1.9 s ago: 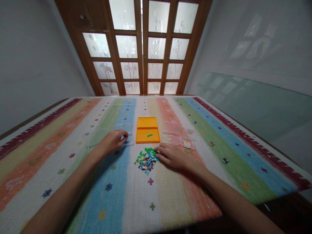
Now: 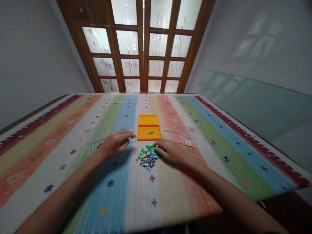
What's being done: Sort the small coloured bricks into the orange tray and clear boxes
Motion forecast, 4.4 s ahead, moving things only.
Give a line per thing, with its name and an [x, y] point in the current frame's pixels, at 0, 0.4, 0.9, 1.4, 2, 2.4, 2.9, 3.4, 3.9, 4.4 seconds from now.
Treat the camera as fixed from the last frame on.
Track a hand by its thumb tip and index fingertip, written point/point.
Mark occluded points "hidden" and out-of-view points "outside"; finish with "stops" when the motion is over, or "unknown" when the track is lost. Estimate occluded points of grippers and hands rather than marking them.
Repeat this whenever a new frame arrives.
small green bricks: hidden hidden [154, 146] [153, 145] [151, 136] [146, 131] stops
left hand: [127, 140]/[136, 140] [134, 157]/[138, 160] [132, 158]/[136, 159] [134, 157]/[135, 161] [133, 158]/[133, 162] stops
right hand: [155, 148]/[154, 150] [151, 146]/[155, 149] [154, 146]/[153, 147] [154, 145]/[153, 144] [153, 138]/[151, 138] [146, 132]/[144, 131] [149, 130]/[145, 130] [147, 131]/[145, 132] [146, 131]/[144, 133] [146, 132]/[143, 134]

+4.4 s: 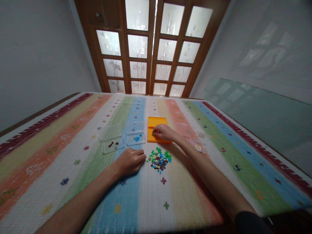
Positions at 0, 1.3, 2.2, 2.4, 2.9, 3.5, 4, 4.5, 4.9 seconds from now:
right hand: [156, 134]/[152, 136] [158, 131]/[156, 133] [161, 131]/[157, 131] [164, 139]/[161, 140] [166, 158]/[163, 159] [170, 152]/[169, 153] [172, 166]/[169, 166] [174, 168]/[170, 169] [175, 168]/[170, 169]

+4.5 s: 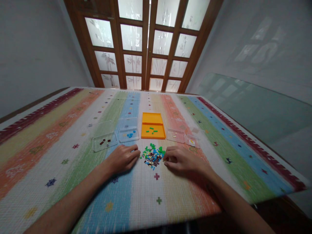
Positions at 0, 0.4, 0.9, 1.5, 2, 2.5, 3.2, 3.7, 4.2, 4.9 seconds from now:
small cream bricks: hidden [164, 161] [164, 162] [174, 139] [170, 135] [172, 133] stops
right hand: [167, 163]/[164, 165] [168, 163]/[164, 164] [167, 163]/[167, 164] [176, 140]/[177, 139] [171, 135]/[170, 135] [173, 134]/[171, 134] [154, 159]/[152, 161] [153, 155]/[149, 157] [152, 153]/[150, 155] [150, 152]/[149, 153]

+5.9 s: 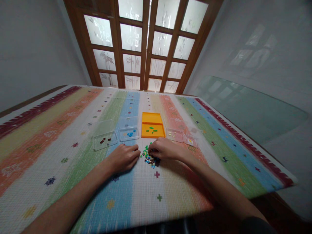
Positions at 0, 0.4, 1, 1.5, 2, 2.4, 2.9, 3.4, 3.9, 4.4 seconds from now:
small yellow bricks: hidden hidden [154, 145] [195, 136] [194, 139] [171, 152] [171, 152] [194, 139] [192, 139] hidden
right hand: [152, 153]/[151, 156] [152, 155]/[150, 155] [155, 148]/[154, 148] [195, 136]/[196, 138] [193, 139]/[195, 141] [172, 154]/[171, 154] [173, 152]/[173, 153] [194, 138]/[195, 141] [193, 139]/[193, 143] [174, 146]/[180, 154]

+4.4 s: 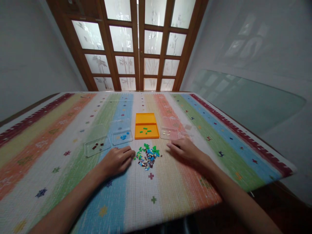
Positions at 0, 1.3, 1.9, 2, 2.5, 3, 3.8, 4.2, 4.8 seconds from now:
left hand: [131, 156]/[134, 157] [139, 163]/[143, 162] [137, 163]/[142, 162] [139, 164]/[143, 162] [140, 162]/[143, 162] [139, 162]/[145, 163] [141, 163]/[146, 164] [141, 164]/[149, 165] [138, 162]/[146, 164]
right hand: [168, 145]/[175, 153] [165, 151]/[170, 157] stops

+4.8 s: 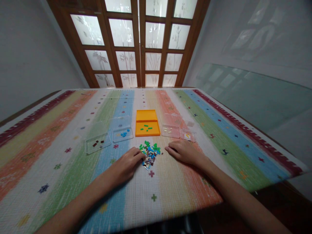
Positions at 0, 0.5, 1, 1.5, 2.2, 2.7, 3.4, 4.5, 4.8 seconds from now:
small brown bricks: [145, 157] [144, 155] [103, 134] [104, 137] [103, 140] [100, 141] stops
left hand: [138, 160]/[147, 162] [139, 158]/[146, 158] [101, 136]/[105, 134] [103, 139]/[107, 137] [102, 138]/[106, 137] [99, 138]/[103, 138] [129, 147]/[135, 144] [140, 166]/[142, 166] [136, 166]/[138, 167]

